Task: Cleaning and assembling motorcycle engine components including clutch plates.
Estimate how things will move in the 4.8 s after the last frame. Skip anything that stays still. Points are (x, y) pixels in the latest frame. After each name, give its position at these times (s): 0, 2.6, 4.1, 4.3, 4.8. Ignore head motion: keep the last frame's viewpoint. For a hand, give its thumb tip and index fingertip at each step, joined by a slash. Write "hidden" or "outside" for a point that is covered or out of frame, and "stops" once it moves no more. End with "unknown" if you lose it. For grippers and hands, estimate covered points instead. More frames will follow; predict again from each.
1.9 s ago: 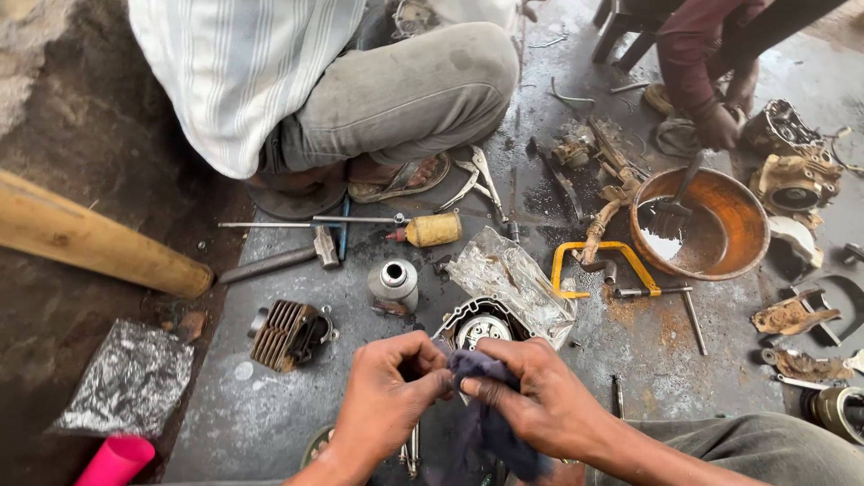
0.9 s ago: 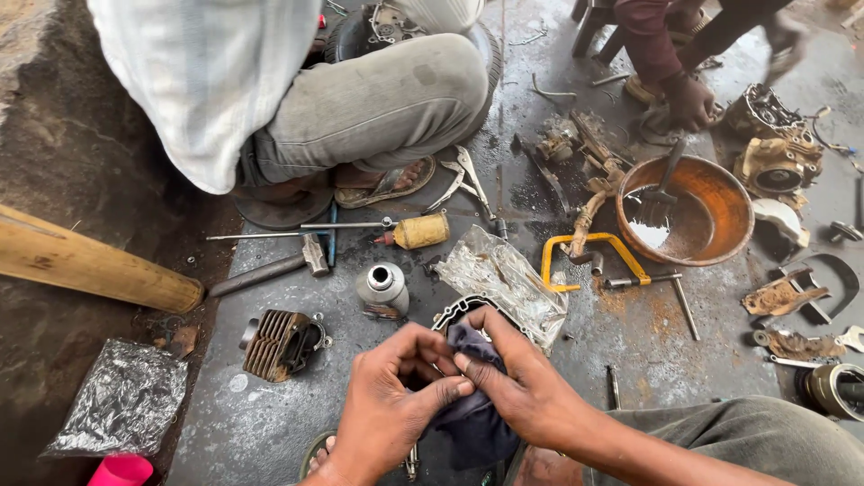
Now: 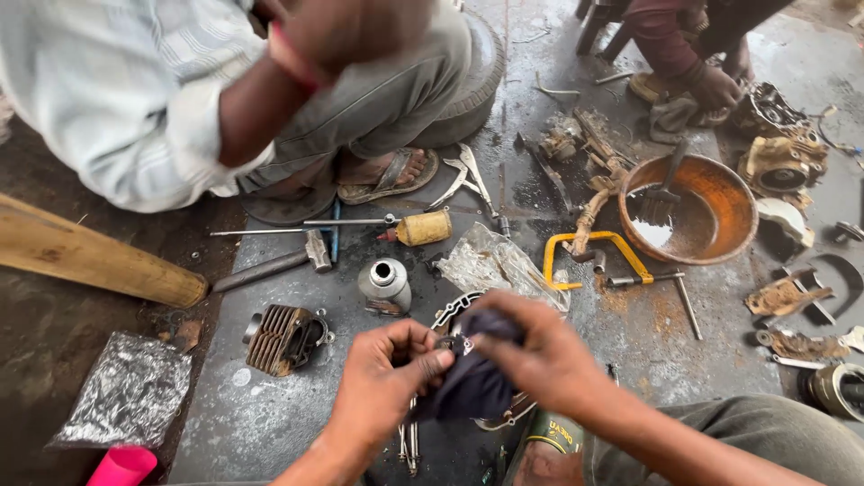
dark purple cloth rag: (479, 371) hidden (679, 166) (652, 197) (414, 327)
round clutch plate assembly: (468, 325) (468, 325) (489, 318) (481, 317) (421, 303)
small dark metal part: (452, 346) (193, 271) hidden hidden hidden
left hand: (449, 358)/(440, 359) (228, 264)/(228, 240) (479, 332)/(470, 312) (466, 333)/(460, 311) (418, 334)/(417, 287)

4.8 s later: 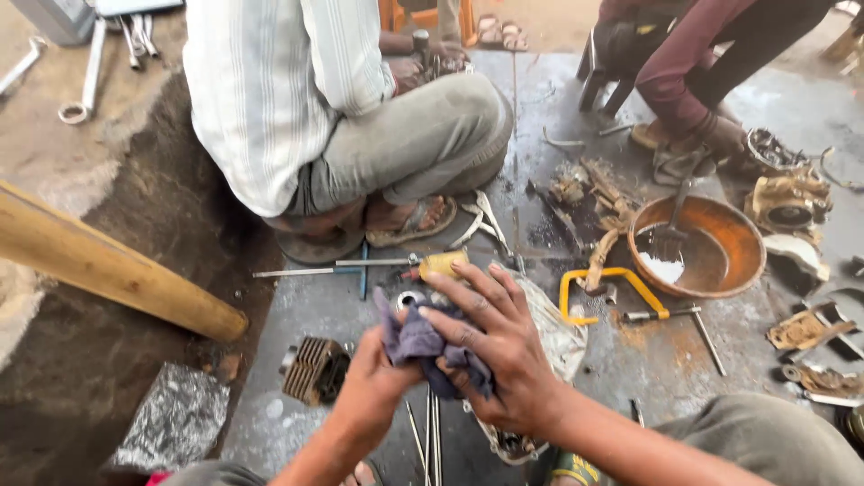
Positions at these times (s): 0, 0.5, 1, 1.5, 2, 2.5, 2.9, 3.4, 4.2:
dark purple cloth rag: (427, 344) (522, 257) (413, 342) (464, 277) (472, 390) (469, 278) (445, 280) (496, 314) (468, 301)
round clutch plate assembly: (435, 331) (458, 318) (459, 305) (438, 315) (438, 277) (434, 293) (413, 294) (433, 332) (422, 337)
left hand: (432, 360)/(432, 319) (441, 351)/(430, 316) (431, 351)/(426, 305) (414, 347)/(413, 318) (403, 315)/(404, 288) (419, 331)/(412, 302) (421, 317)/(416, 301) (361, 312)/(428, 293) (377, 306)/(425, 267)
right hand: (440, 356)/(428, 313) (526, 203)/(516, 189) (424, 364)/(414, 306) (467, 289)/(463, 260) (436, 456)/(421, 445) (440, 336)/(459, 248) (444, 335)/(428, 272) (469, 344)/(462, 291) (447, 301)/(437, 273)

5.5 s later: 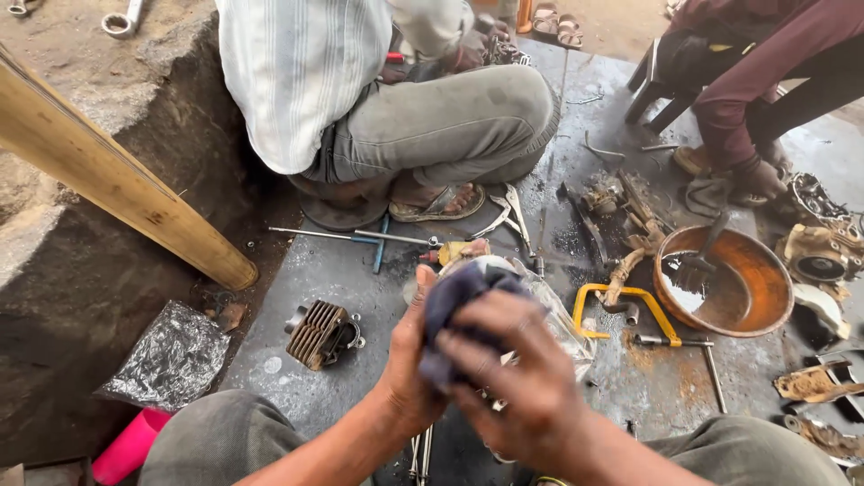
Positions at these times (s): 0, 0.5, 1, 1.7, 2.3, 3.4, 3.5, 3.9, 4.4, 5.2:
dark purple cloth rag: (459, 311) (560, 304) (492, 318) (508, 346) (490, 325) (506, 282) (580, 270) (508, 353) (494, 378) (502, 397)
round clutch plate assembly: (473, 304) (460, 310) (445, 311) (456, 319) (442, 302) (511, 382) (514, 375) (469, 358) (465, 359) (476, 378)
left hand: (416, 272)/(488, 272) (385, 266)/(463, 239) (401, 280)/(446, 237) (417, 285)/(463, 246) (401, 266)/(444, 230) (468, 325)/(520, 322) (470, 321)/(526, 307) (430, 306)/(482, 286) (457, 337)/(478, 297) (482, 375)/(496, 323)
right hand: (458, 375)/(452, 337) (564, 296)/(573, 255) (494, 369)/(492, 337) (493, 361)/(497, 328) (478, 368)/(478, 340) (513, 245)/(503, 224) (587, 189)/(589, 178) (494, 402)/(499, 334) (501, 398)/(494, 358) (524, 424)/(501, 380)

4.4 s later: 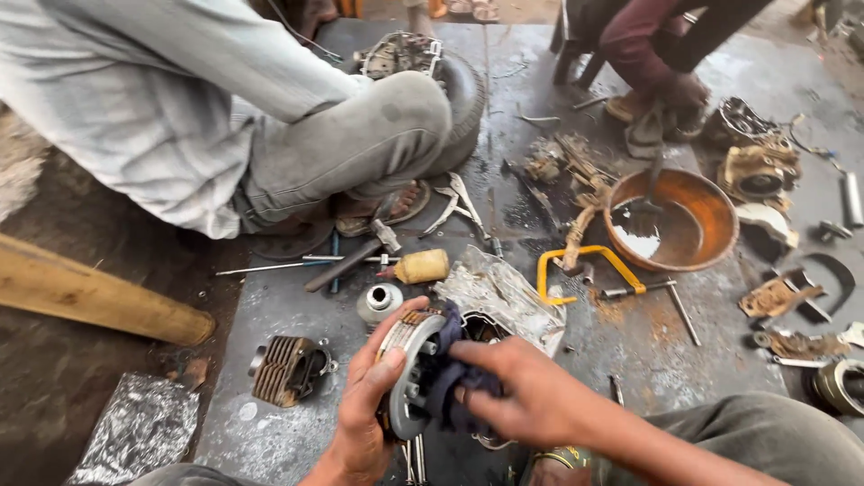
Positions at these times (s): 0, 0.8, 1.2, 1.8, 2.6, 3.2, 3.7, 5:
dark purple cloth rag: (456, 381) (469, 397) (467, 397) (436, 362) (510, 319) (435, 340) (428, 375) (448, 409)
round clutch plate assembly: (416, 371) (429, 389) (427, 389) (400, 356) (374, 349) (360, 349) (355, 357) (368, 379)
left hand: (399, 353)/(424, 304) (428, 387)/(446, 326) (437, 431)/(445, 334) (359, 334)/(400, 283) (311, 319)/(370, 274) (296, 331)/(352, 272) (305, 362)/(355, 275) (299, 412)/(379, 285)
right hand: (466, 400)/(453, 360) (495, 420)/(466, 380) (491, 429)/(464, 383) (455, 418)/(438, 361) (608, 231)/(584, 231) (439, 395)/(420, 348) (452, 428)/(405, 376) (464, 426)/(436, 369)

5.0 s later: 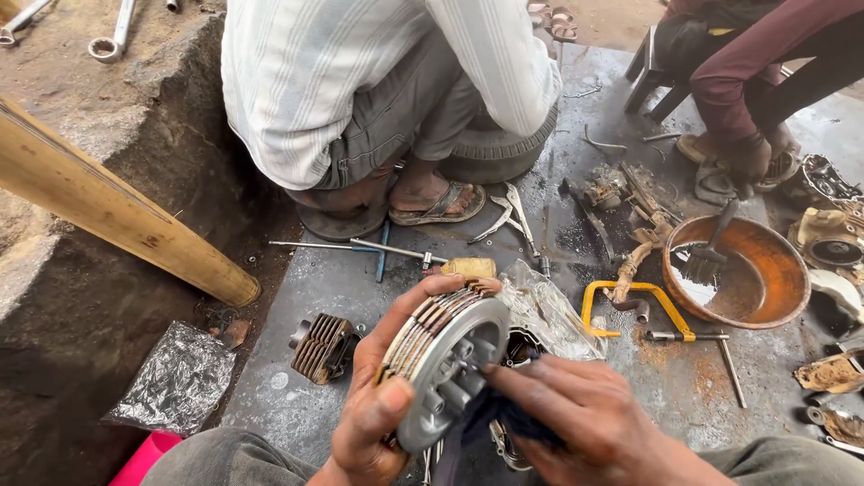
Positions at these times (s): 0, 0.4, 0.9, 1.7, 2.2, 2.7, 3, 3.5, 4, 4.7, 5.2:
dark purple cloth rag: (502, 412) (535, 378) (501, 405) (517, 404) (523, 395) (524, 399) (499, 402) (500, 420) (518, 408) (493, 407) (503, 393)
round clutch plate assembly: (445, 367) (439, 357) (439, 371) (456, 387) (450, 385) (459, 382) (454, 380) (445, 363) (449, 356) (433, 349) (426, 340)
left hand: (392, 387)/(454, 276) (389, 362)/(451, 271) (399, 388)/(452, 288) (425, 432)/(488, 321) (416, 436)/(484, 321) (422, 442)/(491, 324) (421, 431)/(483, 316) (418, 398)/(468, 291) (416, 380)/(461, 277) (412, 376)/(441, 268) (382, 342)/(424, 249)
right hand: (514, 431)/(497, 369) (543, 393)/(559, 376) (518, 428)/(483, 393) (496, 443)/(484, 413) (520, 451)/(485, 409) (516, 439)/(494, 414) (512, 414)/(502, 392) (496, 429)/(470, 383) (493, 404)/(487, 367) (481, 409)/(472, 377) (479, 375)/(492, 349)

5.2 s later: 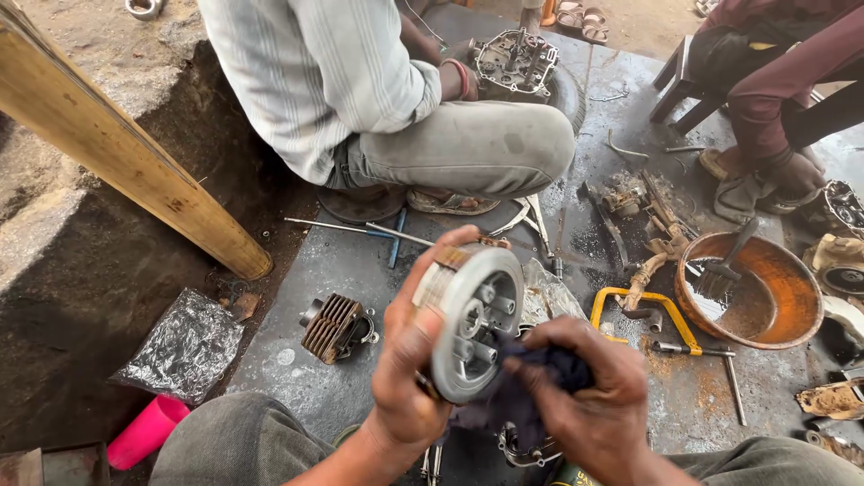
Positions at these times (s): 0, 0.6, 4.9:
dark purple cloth rag: (529, 385) (586, 337) hidden
left hand: (432, 317)/(468, 232) (419, 278)/(467, 231) (539, 372)/(535, 360)
right hand: (505, 365)/(521, 340) (603, 302)/(609, 277) unknown

